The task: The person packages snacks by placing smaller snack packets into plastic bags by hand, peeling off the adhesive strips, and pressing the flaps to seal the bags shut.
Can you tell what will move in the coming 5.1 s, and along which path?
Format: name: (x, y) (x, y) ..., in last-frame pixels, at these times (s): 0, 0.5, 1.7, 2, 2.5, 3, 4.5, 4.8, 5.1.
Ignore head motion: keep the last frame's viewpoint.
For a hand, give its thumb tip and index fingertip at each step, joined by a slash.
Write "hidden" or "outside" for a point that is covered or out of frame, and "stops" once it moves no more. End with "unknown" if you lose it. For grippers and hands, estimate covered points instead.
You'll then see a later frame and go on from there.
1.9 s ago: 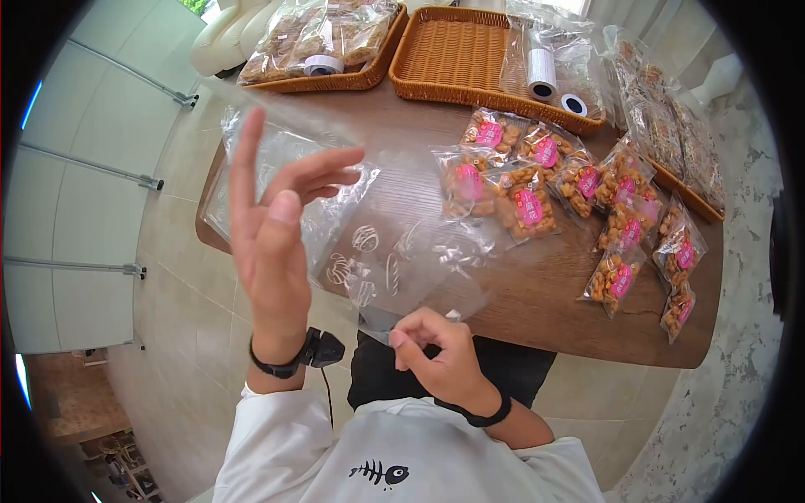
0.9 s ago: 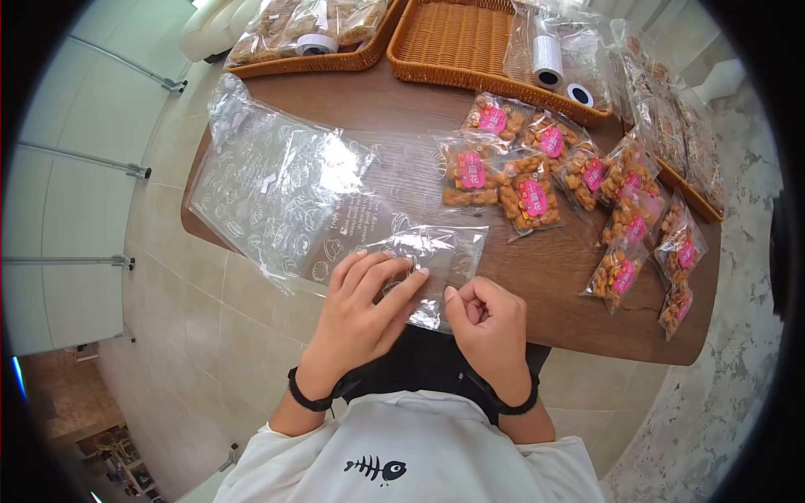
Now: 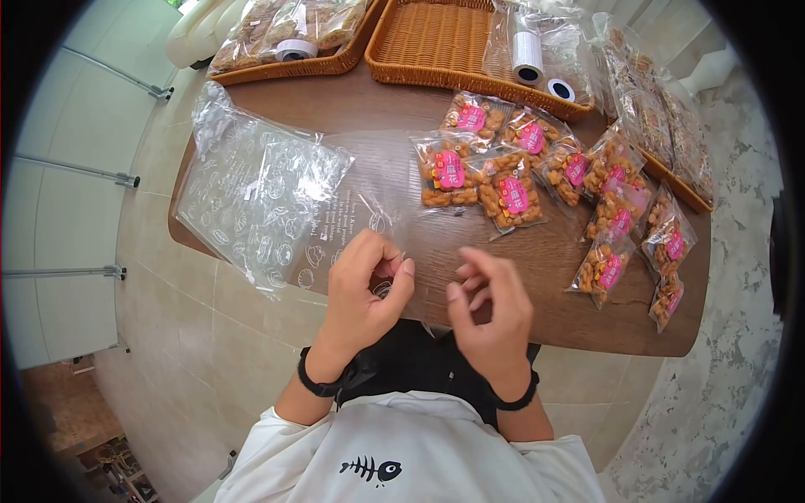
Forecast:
clear printed plastic bag: (371, 220) (356, 221) (353, 227) (367, 228) (377, 221) (363, 230) (360, 235) (359, 235) (352, 233)
snack packet with pink label: (511, 195) (511, 195) (459, 295) (427, 286) (381, 272) (353, 266) (316, 243) (315, 242) (307, 247)
left hand: (407, 261)/(393, 266) (424, 271)/(406, 274) (428, 297)/(405, 297) (463, 292)/(451, 286) (483, 294)/(470, 286) (470, 305)/(456, 297) (301, 299)/(251, 214) (301, 296)/(255, 219) (301, 297)/(261, 223)
right hand: (443, 304)/(451, 257) (487, 228)/(534, 164) (463, 332)/(444, 284) (438, 318)/(438, 274) (419, 315)/(424, 272) (396, 299)/(396, 259) (371, 308)/(346, 258) (367, 293)/(339, 242) (364, 296)/(325, 245)

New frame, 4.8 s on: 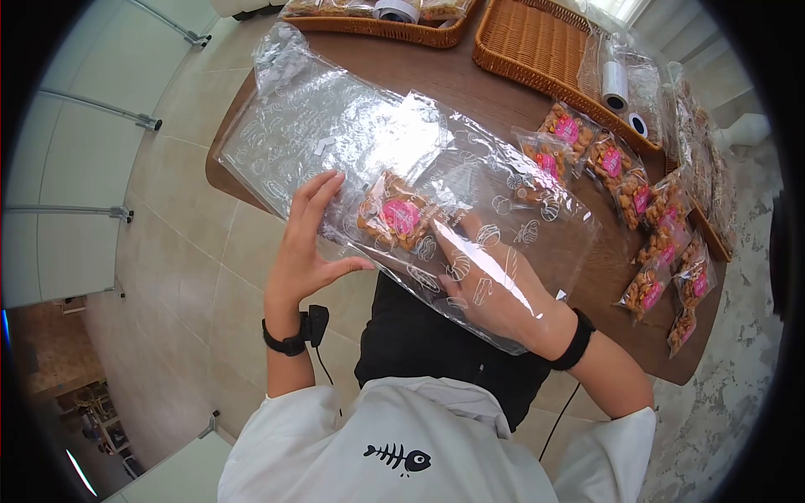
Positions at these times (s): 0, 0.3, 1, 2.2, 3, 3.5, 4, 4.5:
clear printed plastic bag: (459, 216) (453, 213) (457, 211) (458, 215) (484, 189) (482, 179) (464, 171) (494, 183)
snack packet with pink label: (396, 214) (386, 217) (368, 221) (365, 214) (372, 197) (348, 177) (360, 171) (400, 192)
left hand: (376, 270)/(341, 176) (376, 271)/(347, 181) (399, 273)/(387, 201) (357, 140)/(345, 141) (368, 102)/(359, 107) (303, 76)/(296, 86) (358, 77)/(350, 79) (438, 197)/(438, 157)
right hand: (453, 278)/(440, 220) (450, 280)/(424, 220) (447, 275)/(406, 238) (589, 271)/(551, 265) (553, 285)/(543, 280) (541, 331)/(527, 313) (492, 317)/(479, 297) (554, 262)/(570, 204)

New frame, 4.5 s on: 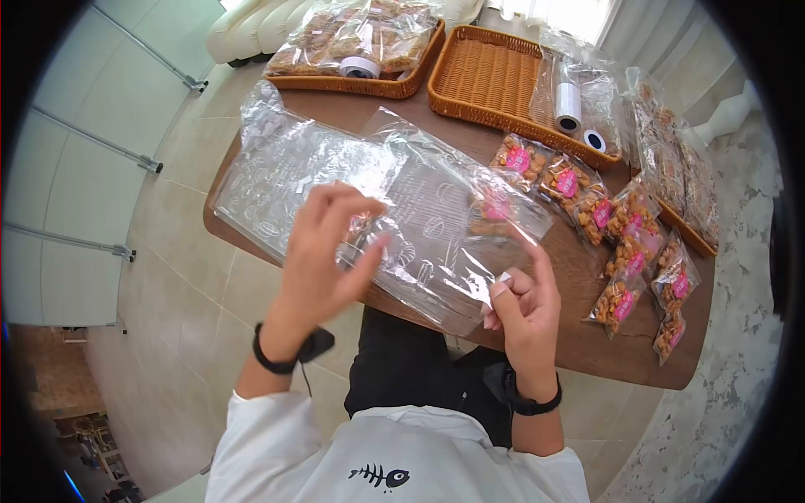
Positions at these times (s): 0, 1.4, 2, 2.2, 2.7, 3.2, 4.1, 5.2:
clear printed plastic bag: (434, 220) (416, 207) (431, 212) (427, 212) (420, 215) (410, 215) (407, 217) (411, 212)
snack packet with pink label: (358, 235) (347, 213) stops
snack packet with pink label: (494, 207) (494, 207) (512, 229) (559, 259) (469, 260) (385, 185) (372, 169) (376, 167)
left hand: (380, 237)/(375, 203) (465, 312)/(483, 294) (464, 304)/(480, 288) (465, 304)/(478, 292) (461, 315)/(473, 304) (461, 327)/(472, 317) (462, 325)/(472, 317) (460, 332)/(469, 326)
right hand: (495, 284)/(510, 229) (476, 240)/(520, 203) (531, 242)/(531, 236) (579, 275)/(571, 270) (504, 258)/(489, 252) (412, 182)/(412, 177) (397, 238)/(384, 182) (425, 259)/(407, 203)

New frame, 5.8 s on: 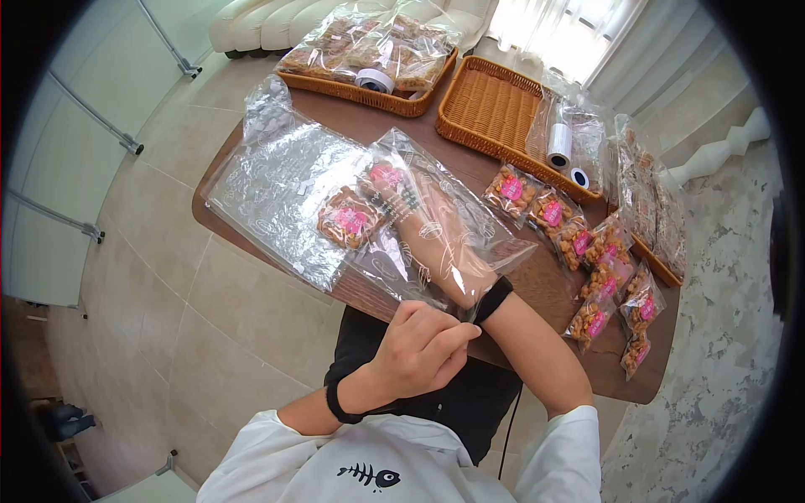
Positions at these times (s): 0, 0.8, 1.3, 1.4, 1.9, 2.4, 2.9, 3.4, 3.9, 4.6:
clear printed plastic bag: (421, 226) (428, 228) (452, 241) (450, 241) (434, 234) (421, 227) stops
snack packet with pink label: (589, 323) (589, 323) (593, 320) (592, 320) (495, 316) (418, 260) (398, 259) (397, 257) (394, 260) (389, 258)
left hand: (458, 338)/(473, 330) (463, 327)/(475, 316) (470, 331)/(467, 319) (465, 331)/(461, 323) (459, 330)/(462, 329) (459, 330)/(455, 334) stops
right hand: (405, 215)/(379, 180) (520, 350)/(517, 310) (570, 318)/(625, 306) (568, 321)/(622, 308) (489, 344)/(489, 298) (423, 284)/(417, 236) (429, 303)/(409, 266) (434, 292)/(417, 257) (432, 309)/(414, 274) (425, 311)/(393, 270)

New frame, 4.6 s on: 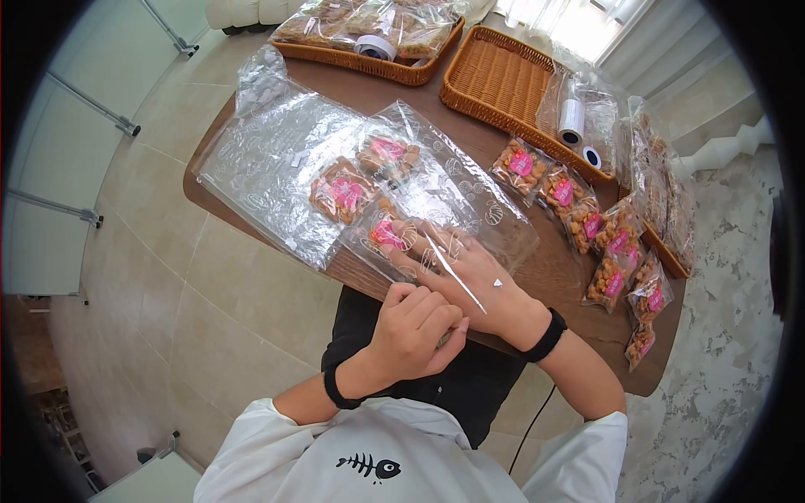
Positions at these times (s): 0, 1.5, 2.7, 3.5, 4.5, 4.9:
snack packet with pink label: (620, 230) (622, 233) (442, 210) (441, 194) stops
left hand: (459, 319)/(456, 323) (456, 325)/(463, 322) (453, 327)/(454, 325) (459, 323)/(460, 321) (456, 329)/(457, 327) (458, 342)/(454, 330)
right hand: (426, 292)/(392, 248) (604, 248)/(656, 209) (441, 248)/(446, 204) (447, 235)/(437, 193) (431, 270)/(423, 210) (451, 293)/(454, 234)

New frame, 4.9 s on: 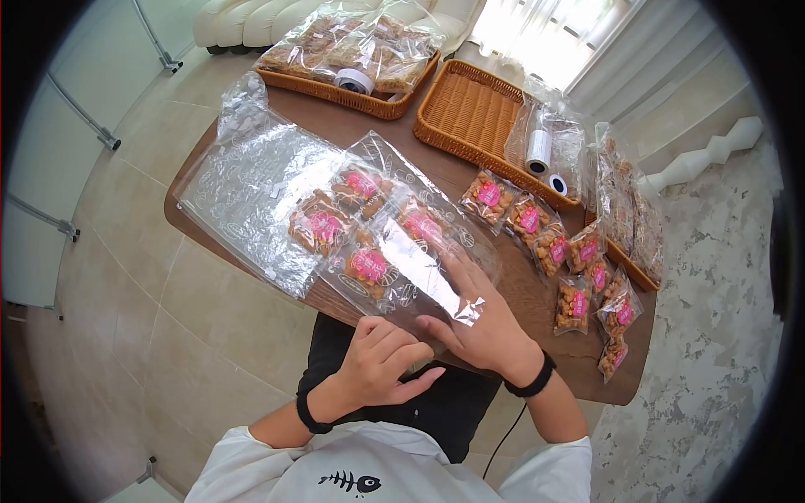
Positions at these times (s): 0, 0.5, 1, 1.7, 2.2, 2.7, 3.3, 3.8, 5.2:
snack packet with pink label: (574, 304) (574, 304) (578, 303) (504, 322) (490, 325) (476, 329) (456, 317) (403, 279) (343, 233)
left hand: (433, 364)/(428, 353) (305, 223)/(296, 197) (329, 227)/(314, 186) (389, 330)/(375, 325) (438, 352)/(449, 352) (436, 345)/(441, 342) (433, 349)/(438, 349) (432, 350)/(442, 351) (435, 343)/(451, 343)
right hand: (424, 319)/(426, 264) (563, 318)/(591, 287) (562, 322)/(597, 294) (505, 357)/(521, 308) (489, 358)/(504, 311) (476, 366)/(485, 315) (452, 348)/(482, 310) (415, 316)/(425, 266) (384, 273)/(357, 229)

